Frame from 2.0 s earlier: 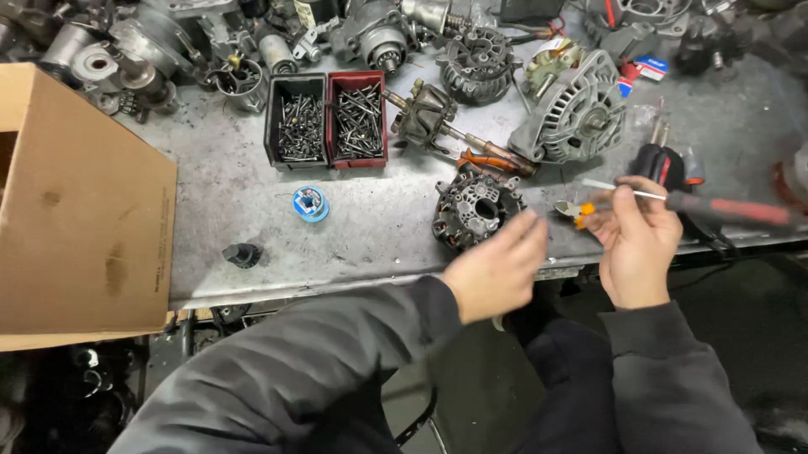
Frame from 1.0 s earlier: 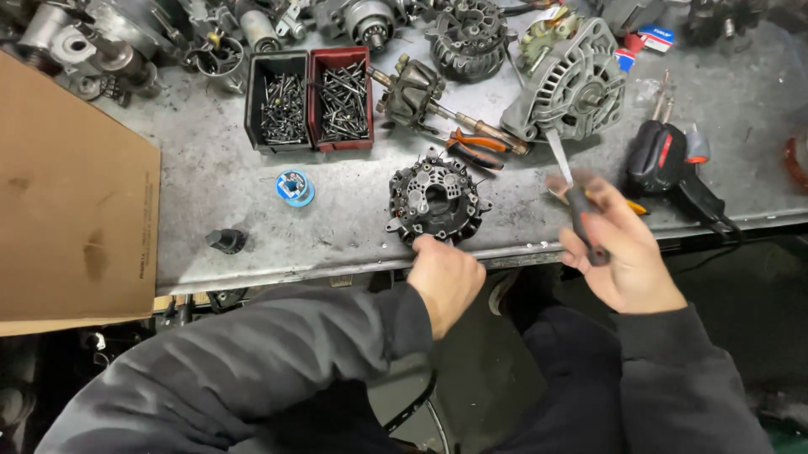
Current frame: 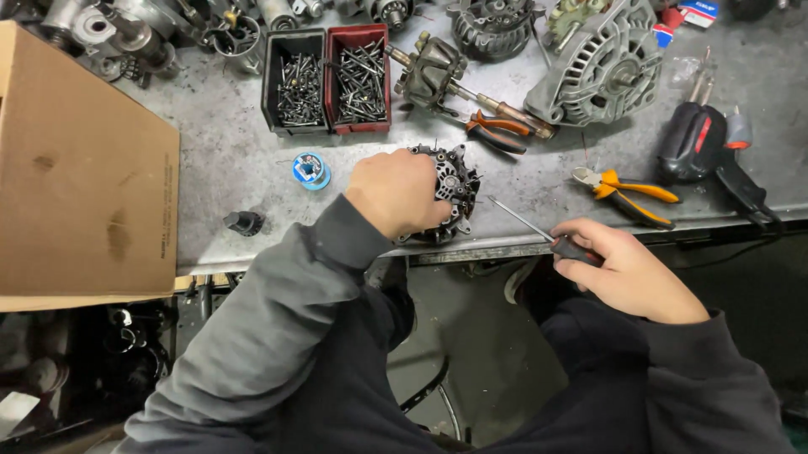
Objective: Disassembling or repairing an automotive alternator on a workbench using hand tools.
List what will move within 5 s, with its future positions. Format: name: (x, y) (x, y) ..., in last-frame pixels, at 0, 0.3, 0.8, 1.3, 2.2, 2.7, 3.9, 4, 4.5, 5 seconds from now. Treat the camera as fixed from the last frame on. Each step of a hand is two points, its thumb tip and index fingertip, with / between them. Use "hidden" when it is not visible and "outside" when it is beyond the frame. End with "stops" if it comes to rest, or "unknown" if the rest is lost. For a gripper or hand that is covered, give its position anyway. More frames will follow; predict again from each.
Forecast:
black and red screwdriver: (558, 243) (549, 245) (548, 241) (549, 242) (542, 245) (540, 246) (542, 245) (536, 244) (485, 274) (488, 267)
left hand: (443, 206)/(416, 193) (485, 208)/(456, 201) (478, 192)/(459, 200) (470, 194)/(459, 188) (464, 191)/(453, 184) (466, 191)/(453, 185) (464, 196)/(455, 189) (464, 195)/(455, 188) (426, 190)/(441, 102) (396, 241)/(415, 143)
right hand: (562, 270)/(551, 240) (550, 269)/(546, 241) (547, 262)/(544, 238) (548, 262)/(546, 237) (542, 266)/(539, 241) (539, 266)/(535, 244) (541, 265)/(538, 242) (535, 263)/(531, 242) (468, 292)/(481, 234) (477, 289)/(495, 233)

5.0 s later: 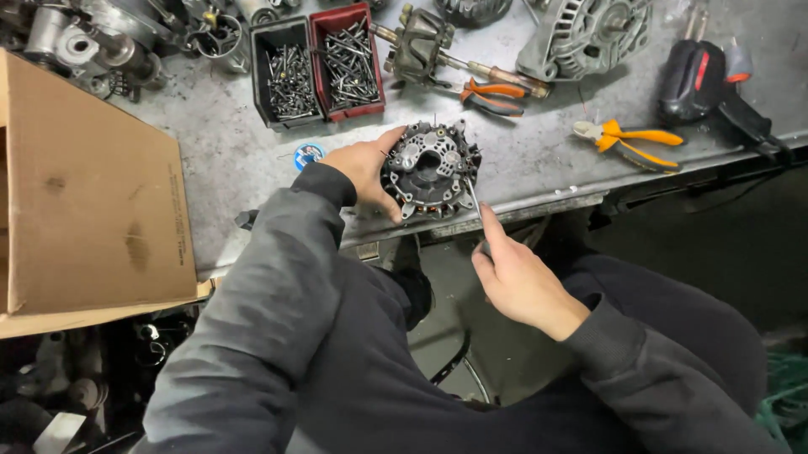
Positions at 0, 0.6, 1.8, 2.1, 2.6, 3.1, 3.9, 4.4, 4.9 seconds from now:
alternator stator and rectifier assembly: (429, 170) (441, 170) (434, 158) stops
black and red screwdriver: (485, 235) (473, 236) (486, 222) (489, 222) (490, 223) (489, 222) (485, 222) (484, 221) (508, 218)
left hand: (394, 221)/(403, 124) (418, 224)/(401, 131) (457, 162)/(475, 113) (455, 180)/(480, 125) (451, 174)/(471, 136) (446, 176)/(468, 135) (409, 199)/(412, 104) stops
right hand: (477, 257)/(489, 201) (453, 253)/(489, 201) (471, 240)/(482, 180) (473, 242)/(484, 183) (475, 239)/(489, 182) (478, 242)/(492, 183) (467, 245)/(486, 182) (467, 247)/(487, 183) (481, 238)/(499, 185)

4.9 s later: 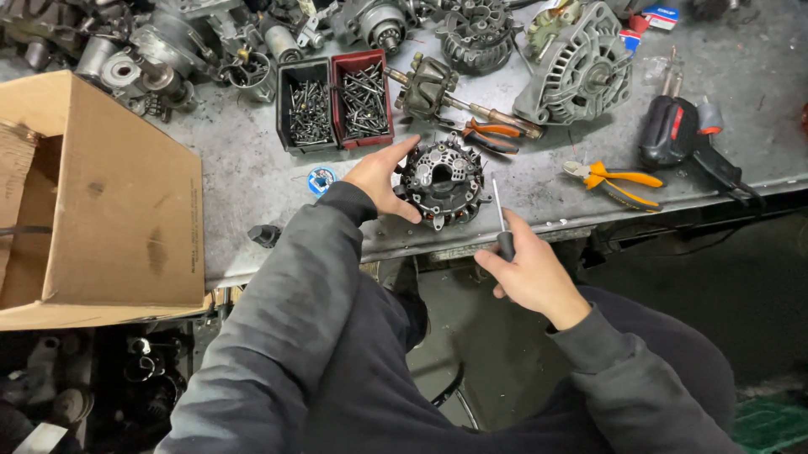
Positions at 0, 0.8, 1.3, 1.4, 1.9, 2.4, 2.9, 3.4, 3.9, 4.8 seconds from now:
alternator stator and rectifier assembly: (441, 180) (440, 184) (441, 182) (443, 182) (444, 186) (444, 186) (444, 186) (477, 171) (476, 170) (470, 170)
black and red screwdriver: (505, 237) (526, 220) (527, 218) (528, 218) (542, 212) (521, 197) stops
left hand: (416, 221)/(416, 135) (407, 192)/(407, 151) (405, 177)/(403, 171) (405, 178)/(403, 173) (398, 181)/(396, 160) (406, 186)/(401, 172) (409, 188)/(405, 175) (426, 184)/(418, 174) (449, 187)/(441, 174) (453, 208)/(459, 194)
right hand: (480, 256)/(497, 209) (511, 234)/(531, 202) (514, 232)/(534, 202) (514, 232)/(534, 203) (530, 225)/(554, 195) (526, 222)/(533, 189) (448, 224)/(487, 179) (499, 204)/(517, 142) (485, 187)/(511, 156) (589, 195)/(611, 182)

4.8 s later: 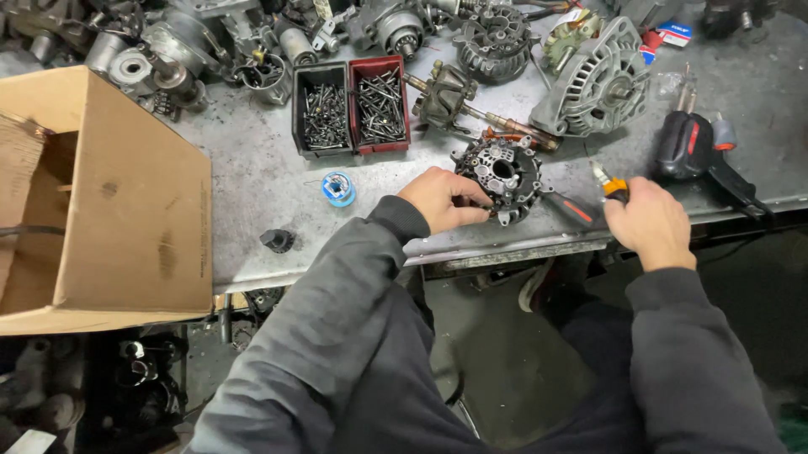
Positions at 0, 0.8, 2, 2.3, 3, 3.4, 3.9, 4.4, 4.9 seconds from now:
yellow-orange handled side cutters: (617, 192) (556, 252) (522, 245) (526, 233) (540, 237) (524, 241) stops
left hand: (482, 219)/(488, 204) (485, 231)/(483, 215) (493, 212)/(495, 202) (490, 212)/(492, 202) (485, 202)/(473, 155) (474, 219)/(470, 150) stops
right hand: (611, 208)/(632, 196) (539, 256)/(540, 259) (531, 273)/(534, 282) (531, 267)/(535, 276) (552, 274)/(561, 230) (522, 273)/(551, 231) (511, 274)/(544, 244) (513, 275)/(547, 237) (513, 280)/(543, 247)

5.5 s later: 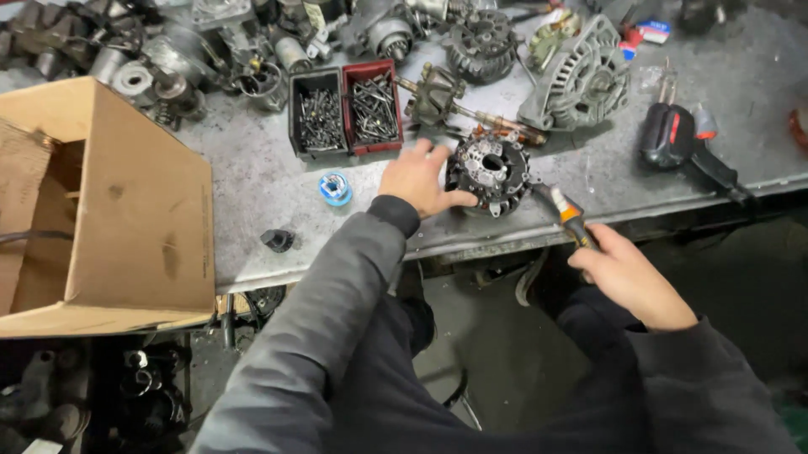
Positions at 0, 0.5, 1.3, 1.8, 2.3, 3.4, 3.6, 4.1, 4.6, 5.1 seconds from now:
alternator stator and rectifier assembly: (487, 174) (480, 178) (495, 180) (492, 179) (509, 187) (505, 191) (503, 187) (496, 191) stops
yellow-orange handled side cutters: (573, 221) (578, 221) (568, 229) (567, 229) (575, 231) (572, 246) (560, 218) (558, 176) stops
left hand: (473, 205)/(448, 149) (485, 200)/(452, 145) (503, 192)/(456, 178) (456, 212)/(454, 177) (480, 211)/(473, 196) (450, 177)/(444, 167) (459, 192)/(472, 146) (476, 215)/(455, 191) (482, 199)/(476, 178) (468, 187)/(462, 178)
right hand: (575, 262)/(570, 243) (567, 254)/(568, 233) (565, 258)/(572, 232) (566, 261)/(576, 234) (572, 261)/(575, 237) (557, 257)/(554, 258) (546, 223)/(542, 219) (551, 177)/(543, 176) stops

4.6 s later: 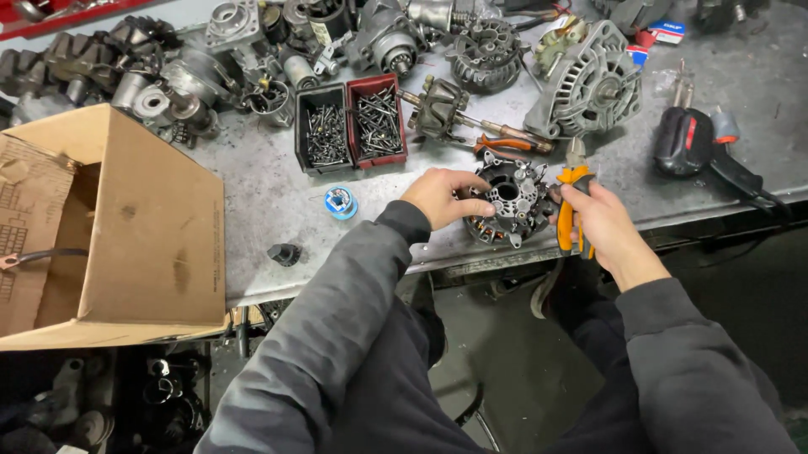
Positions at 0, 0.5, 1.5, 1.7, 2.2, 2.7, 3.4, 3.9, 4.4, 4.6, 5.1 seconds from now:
alternator stator and rectifier assembly: (508, 202) (506, 202) (504, 202) (503, 200) (499, 198) (464, 190) (460, 199) stops
yellow-orange handled side cutters: (576, 184) (576, 186) (583, 186) (591, 184) (564, 203) (573, 204) (537, 211) (528, 208) (528, 208) (528, 210) (545, 201)
left hand: (491, 213)/(486, 190) (477, 200)/(472, 190) (467, 213)/(455, 201) (477, 225)/(454, 189) (506, 236)/(443, 162) (441, 218)/(448, 141) (484, 195)/(475, 182) (486, 193)/(478, 184) (487, 195)/(479, 188) (490, 198)/(481, 191) (476, 171)/(469, 167)
right hand: (567, 189)/(559, 188) (568, 190)/(561, 191) (575, 190)/(565, 190) (574, 194)/(573, 192) (557, 220)/(548, 207) (559, 223)/(567, 219) (557, 222)/(544, 200) (548, 219)/(538, 196) (548, 220)/(536, 197) (548, 210)/(541, 195) (551, 216)/(557, 199)

